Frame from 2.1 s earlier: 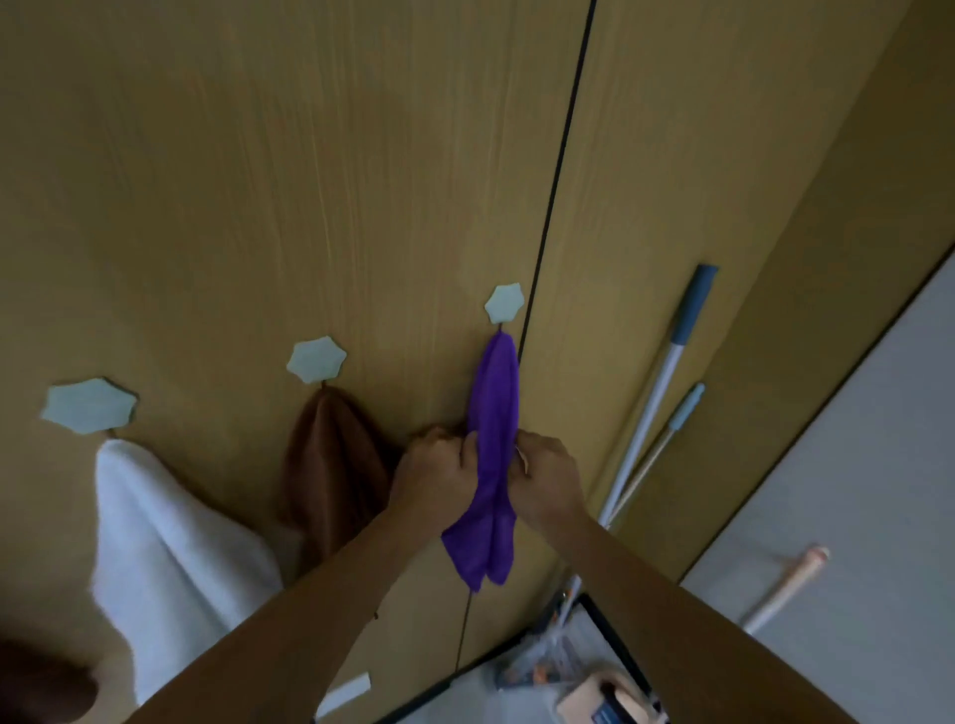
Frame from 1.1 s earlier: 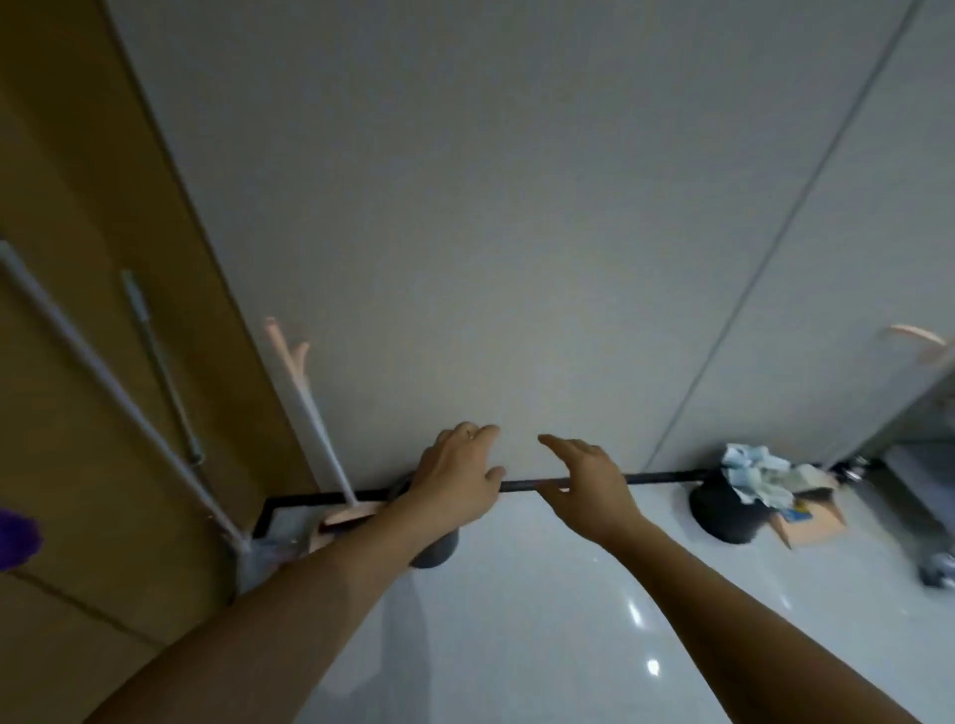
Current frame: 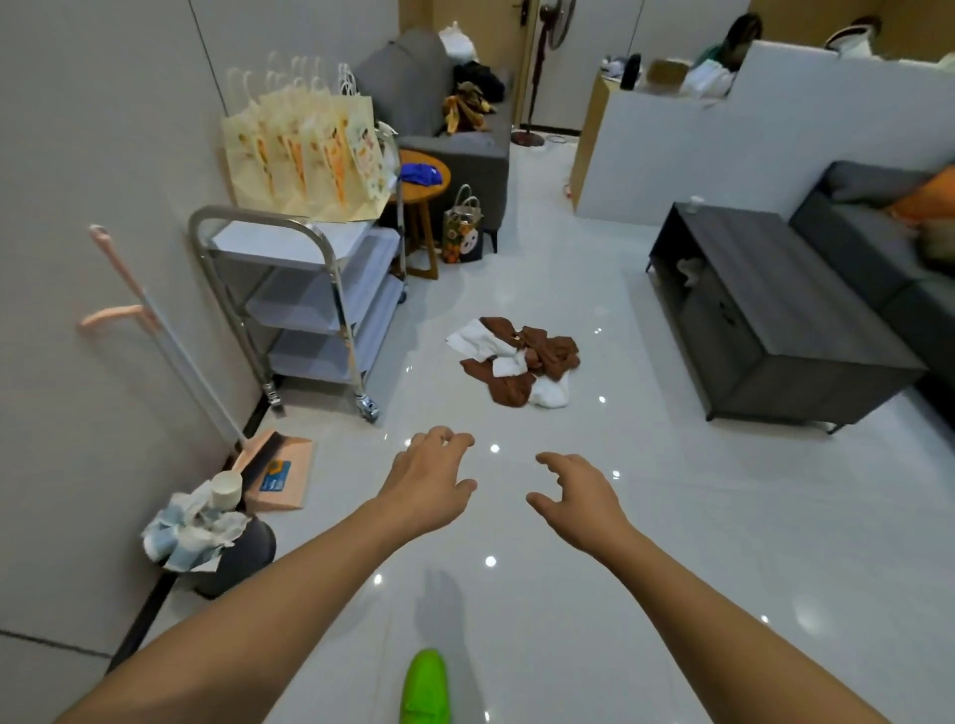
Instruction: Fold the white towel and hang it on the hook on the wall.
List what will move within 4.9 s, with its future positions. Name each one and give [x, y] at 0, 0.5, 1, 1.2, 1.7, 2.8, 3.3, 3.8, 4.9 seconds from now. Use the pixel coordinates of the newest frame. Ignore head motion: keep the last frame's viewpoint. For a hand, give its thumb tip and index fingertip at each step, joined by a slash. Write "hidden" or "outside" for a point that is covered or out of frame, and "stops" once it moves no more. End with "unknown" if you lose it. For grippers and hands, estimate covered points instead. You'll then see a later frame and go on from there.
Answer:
white towel: [551, 391] [551, 391] [551, 391] [551, 391] [551, 391] [551, 391] [552, 386] [559, 327] [691, 216]
left hand: [473, 475]/[468, 432] [467, 353]/[464, 330] [504, 282]/[498, 268] [517, 272]/[511, 261] [528, 259]/[525, 257] [513, 368]/[507, 369] [516, 380]/[511, 382] [548, 317]/[544, 320] [723, 149]/[732, 151]
right hand: [529, 495]/[539, 455] [520, 378]/[531, 359] [553, 300]/[559, 292] [562, 287]/[568, 282] [565, 276]/[572, 277] [544, 382]/[546, 386] [538, 387]/[541, 387] [571, 318]/[568, 316] [724, 168]/[733, 167]

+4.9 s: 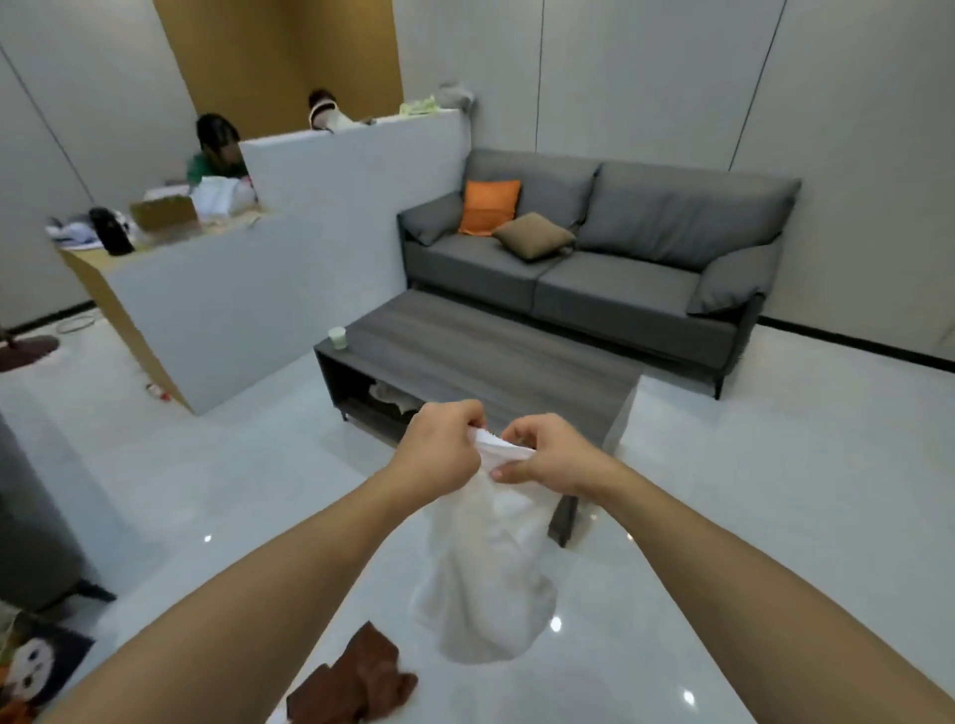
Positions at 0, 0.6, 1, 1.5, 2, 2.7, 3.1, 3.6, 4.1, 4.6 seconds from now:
white towel: [486, 552] [725, 504] [887, 464] [795, 363] [721, 317] [663, 307] [621, 292] [541, 258] [505, 218] [554, 312]
left hand: [456, 444]/[477, 440] [790, 399]/[755, 380] outside [884, 266]/[870, 275] [748, 249]/[741, 257] [628, 245]/[616, 262] [567, 244]/[566, 252] [470, 186]/[472, 199] [472, 185]/[470, 197] [546, 321]/[548, 332]
right hand: [493, 480]/[503, 463] [851, 452]/[857, 472] [939, 399]/[953, 395] [848, 306]/[839, 310] [742, 260]/[737, 275] [709, 253]/[714, 256] [649, 213]/[639, 224] [547, 163]/[541, 170] [544, 163]/[540, 167] [596, 276]/[593, 282]

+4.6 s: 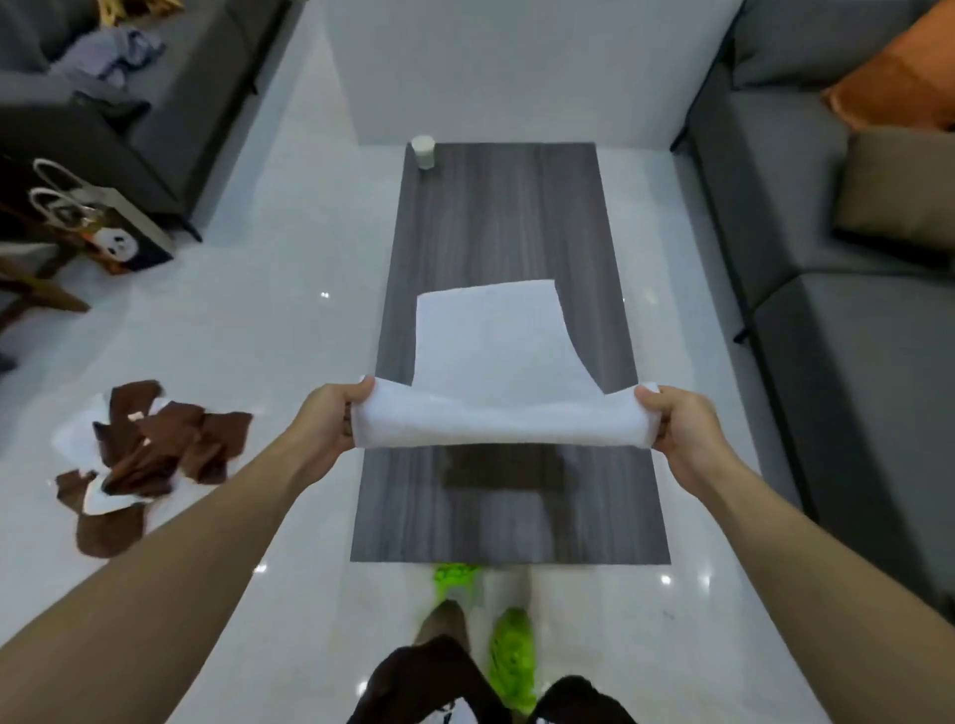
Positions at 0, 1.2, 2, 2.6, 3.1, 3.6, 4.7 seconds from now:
white towel: [500, 373] [481, 399] [486, 415] [501, 503] [448, 594] outside hidden
left hand: [372, 383]/[383, 398] [405, 345]/[409, 352] [413, 483]/[410, 491] [414, 608]/[416, 618] [344, 713]/outside outside unknown
right hand: [637, 397]/[628, 398] [548, 328]/[550, 334] [565, 463]/[568, 468] [602, 586]/[608, 593] [569, 646]/[572, 648] outside unknown

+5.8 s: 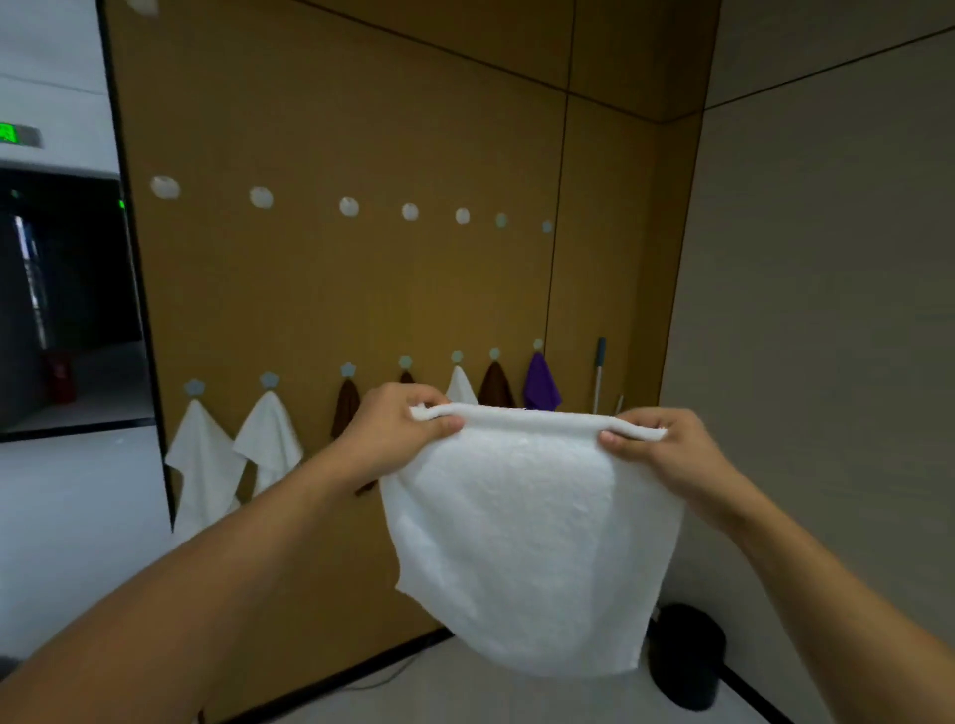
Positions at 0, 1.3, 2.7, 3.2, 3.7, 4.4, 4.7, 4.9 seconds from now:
white towel: [534, 534] [250, 317] [179, 275] [179, 283] [182, 261] [161, 262] stops
left hand: [462, 414]/[460, 418] [160, 290]/[204, 269] [141, 211]/[154, 194] [161, 238]/[171, 247] [190, 322]/[179, 311] [205, 391]/[202, 375] [250, 450]/[257, 435] [307, 481]/[319, 463]
right hand: [599, 431]/[597, 435] [270, 262]/[252, 266] [203, 218]/[178, 209] [185, 236]/[181, 248] [200, 315]/[200, 297] [243, 400]/[252, 387] [287, 465]/[298, 443] [344, 489]/[361, 462]

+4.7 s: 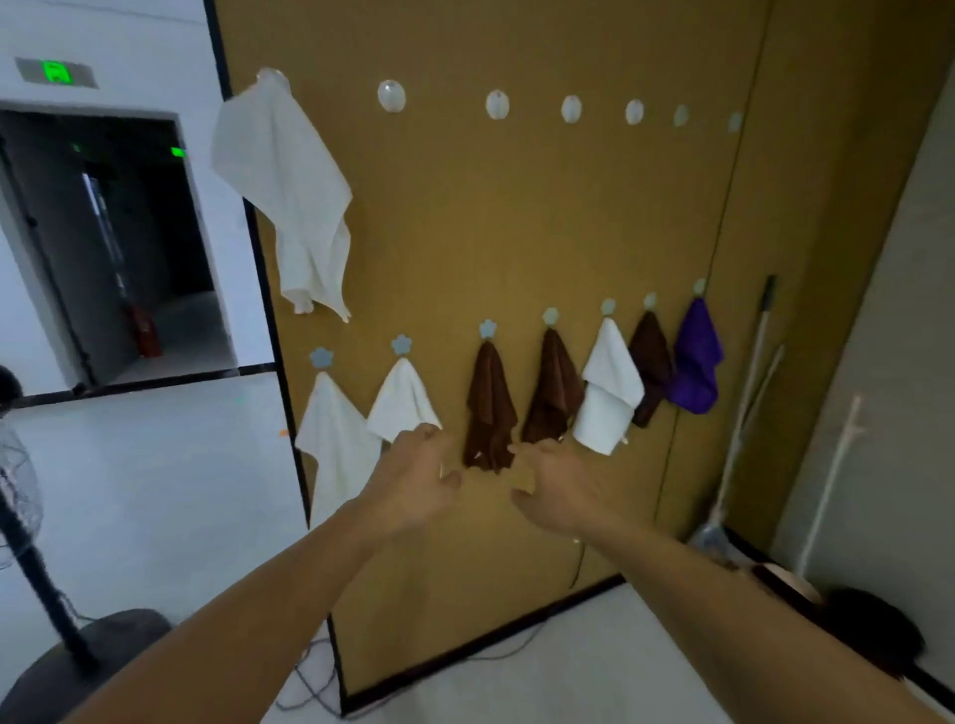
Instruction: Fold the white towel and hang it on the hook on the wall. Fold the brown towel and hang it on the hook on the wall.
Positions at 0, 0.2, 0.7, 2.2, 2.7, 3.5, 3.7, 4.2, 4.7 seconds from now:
left hand: [461, 469]/[457, 441] [575, 528]/[564, 489] outside unknown
right hand: [511, 489]/[512, 451] [628, 540]/[631, 489] outside unknown

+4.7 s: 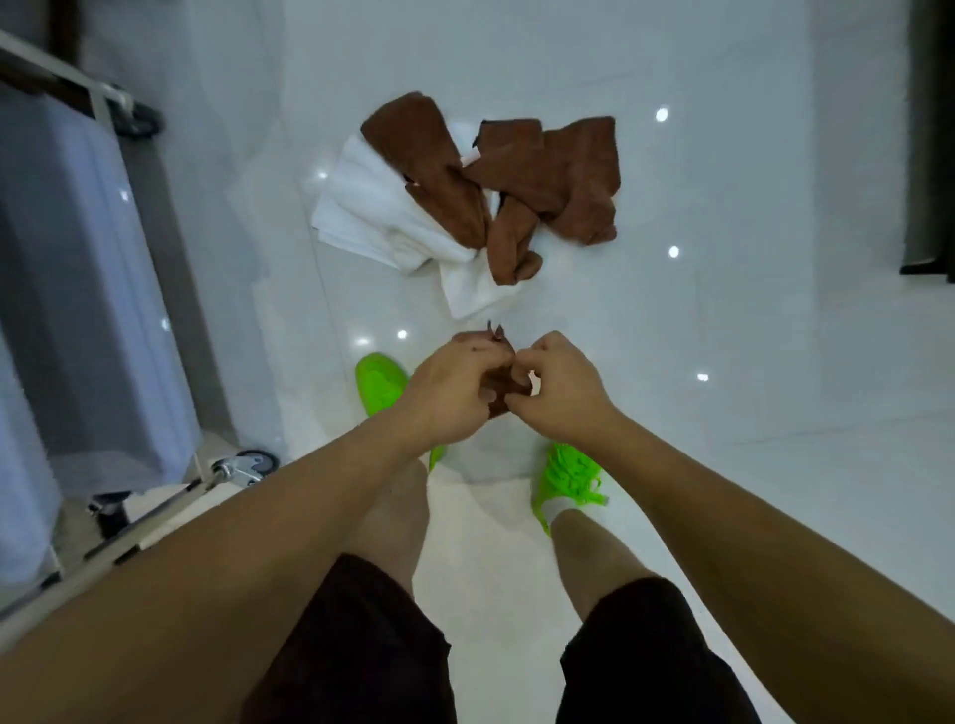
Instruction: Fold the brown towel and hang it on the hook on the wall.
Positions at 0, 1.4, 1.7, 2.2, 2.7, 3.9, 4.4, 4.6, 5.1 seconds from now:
brown towel: [503, 376] hidden hidden hidden hidden hidden hidden hidden outside

